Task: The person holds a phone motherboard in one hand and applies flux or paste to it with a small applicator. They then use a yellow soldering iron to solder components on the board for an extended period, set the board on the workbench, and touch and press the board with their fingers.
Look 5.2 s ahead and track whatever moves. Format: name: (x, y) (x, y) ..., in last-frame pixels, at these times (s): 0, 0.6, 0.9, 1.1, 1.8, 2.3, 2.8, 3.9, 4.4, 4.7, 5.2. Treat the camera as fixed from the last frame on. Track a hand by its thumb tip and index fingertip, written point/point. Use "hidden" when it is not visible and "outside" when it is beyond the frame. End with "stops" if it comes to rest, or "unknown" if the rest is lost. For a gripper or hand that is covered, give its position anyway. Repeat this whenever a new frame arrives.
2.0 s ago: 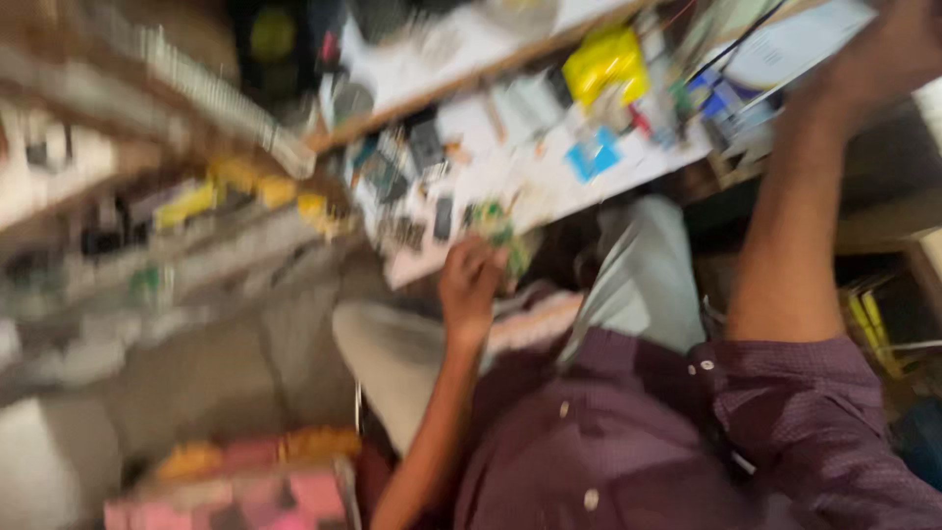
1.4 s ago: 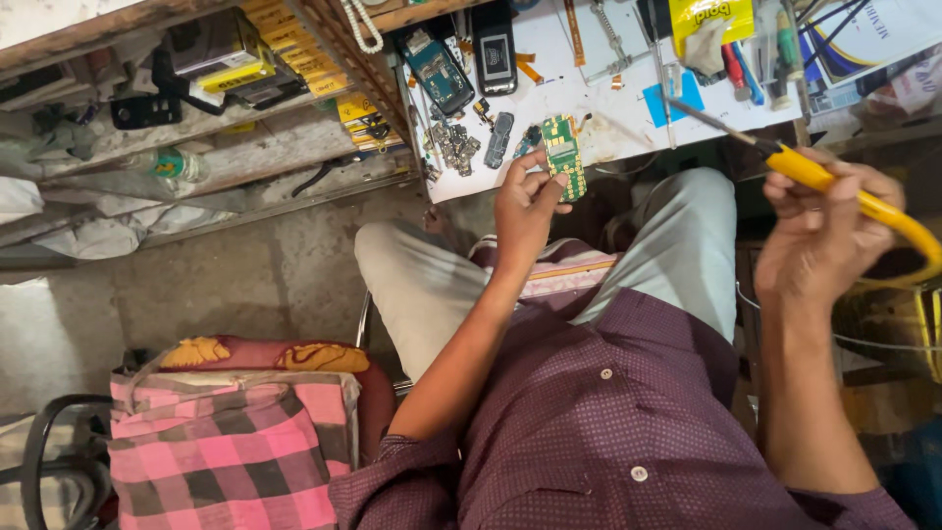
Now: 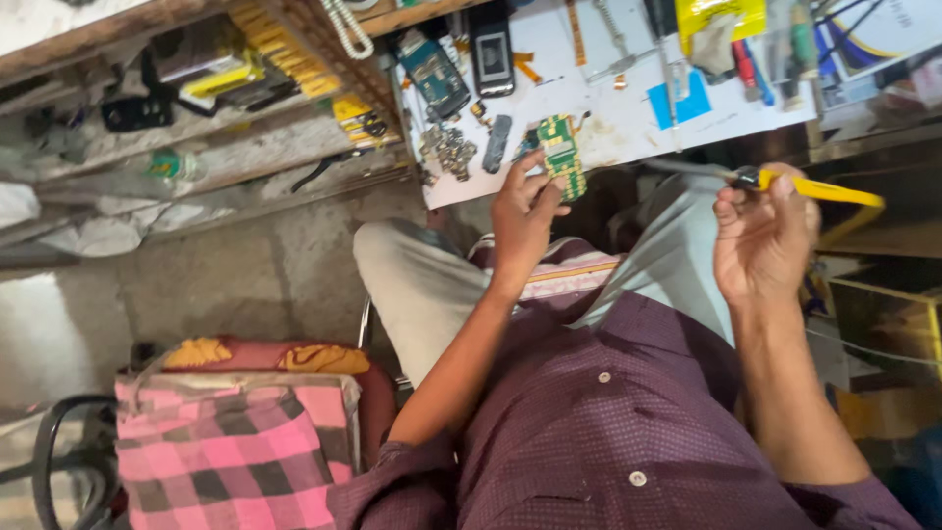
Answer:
yellow soldering iron: (780, 183) (715, 247) (713, 256) (704, 256) (700, 250) (701, 246) stops
right hand: (788, 177)/(771, 178) (667, 221)/(685, 214) (666, 231)/(684, 224) (659, 229)/(676, 225) (651, 223)/(668, 214) (653, 223)/(669, 214) stops

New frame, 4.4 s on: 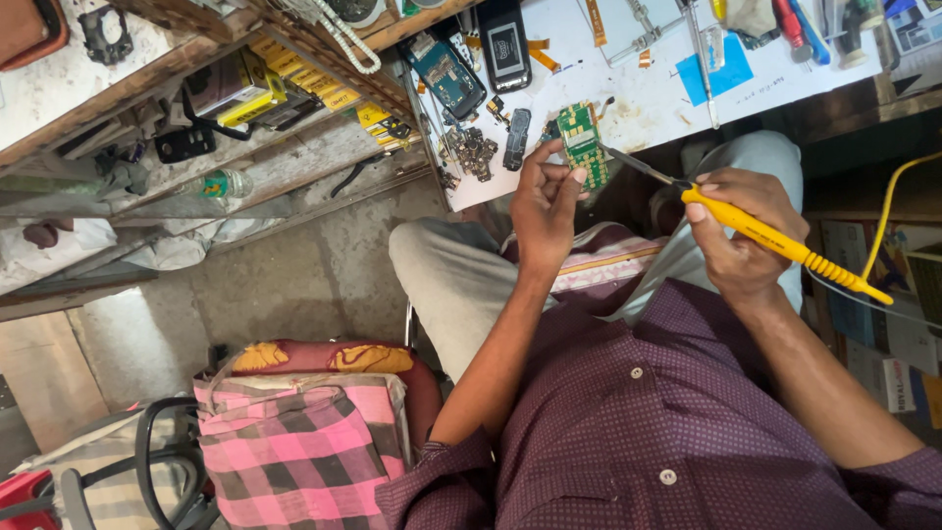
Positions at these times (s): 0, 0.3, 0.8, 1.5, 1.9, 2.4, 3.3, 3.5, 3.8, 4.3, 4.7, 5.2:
yellow soldering iron: (746, 224) (742, 221) (747, 224) (748, 217) (745, 219) (743, 221) (726, 220) (732, 221) stops

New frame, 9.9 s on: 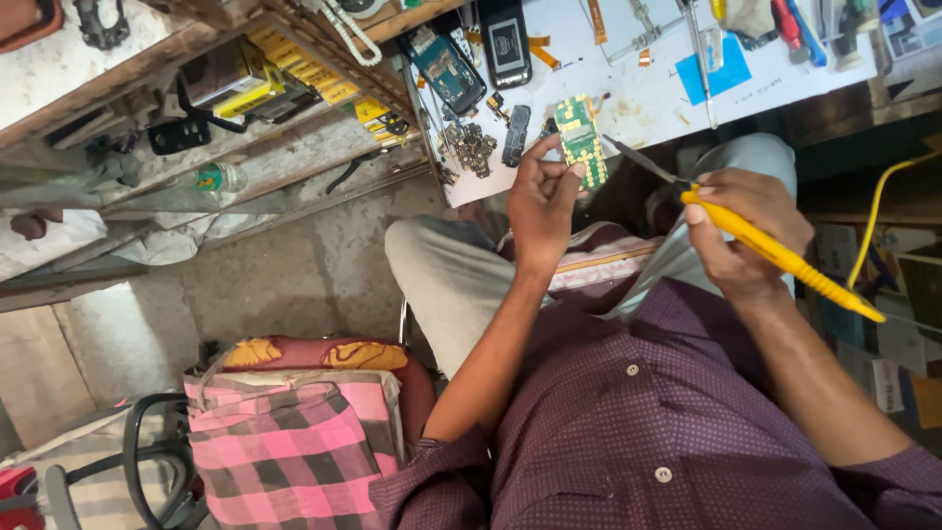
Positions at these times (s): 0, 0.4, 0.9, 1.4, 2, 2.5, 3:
green phone motherboard: (581, 141) (592, 126) stops
yellow soldering iron: (746, 233) (783, 201) (799, 196) (838, 193) (797, 220) (792, 213) (794, 208)
left hand: (579, 167)/(558, 136) (585, 141)/(568, 129) (590, 171)/(576, 113) (589, 172)/(578, 91) (610, 179)/(599, 98) (618, 174)/(595, 101) (620, 174)/(588, 91)
right hand: (692, 199)/(707, 193) (730, 172)/(753, 166) (744, 168)/(768, 161) (782, 171)/(809, 164) (738, 194)/(763, 186) (735, 189)/(760, 179) (743, 183)/(764, 176)

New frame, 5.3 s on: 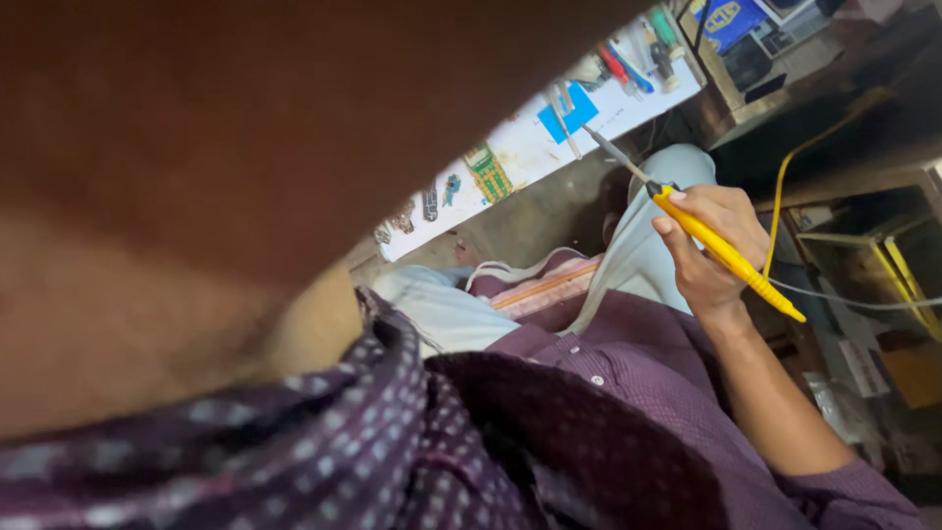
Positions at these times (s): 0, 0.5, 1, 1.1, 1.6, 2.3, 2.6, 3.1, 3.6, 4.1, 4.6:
yellow soldering iron: (704, 234) (694, 234) (725, 224) (731, 219) (722, 215) (672, 212) (659, 219) (656, 214) (662, 213) (658, 223) (638, 226)
right hand: (654, 212)/(676, 196) (645, 218)/(664, 201) (673, 210)/(700, 197) (687, 206)/(711, 194) (680, 211)/(702, 198) (628, 211)/(647, 193) (609, 218)/(627, 200) (609, 211)/(624, 200) (615, 210)/(630, 199) (609, 213)/(625, 199) (592, 214)/(607, 200)

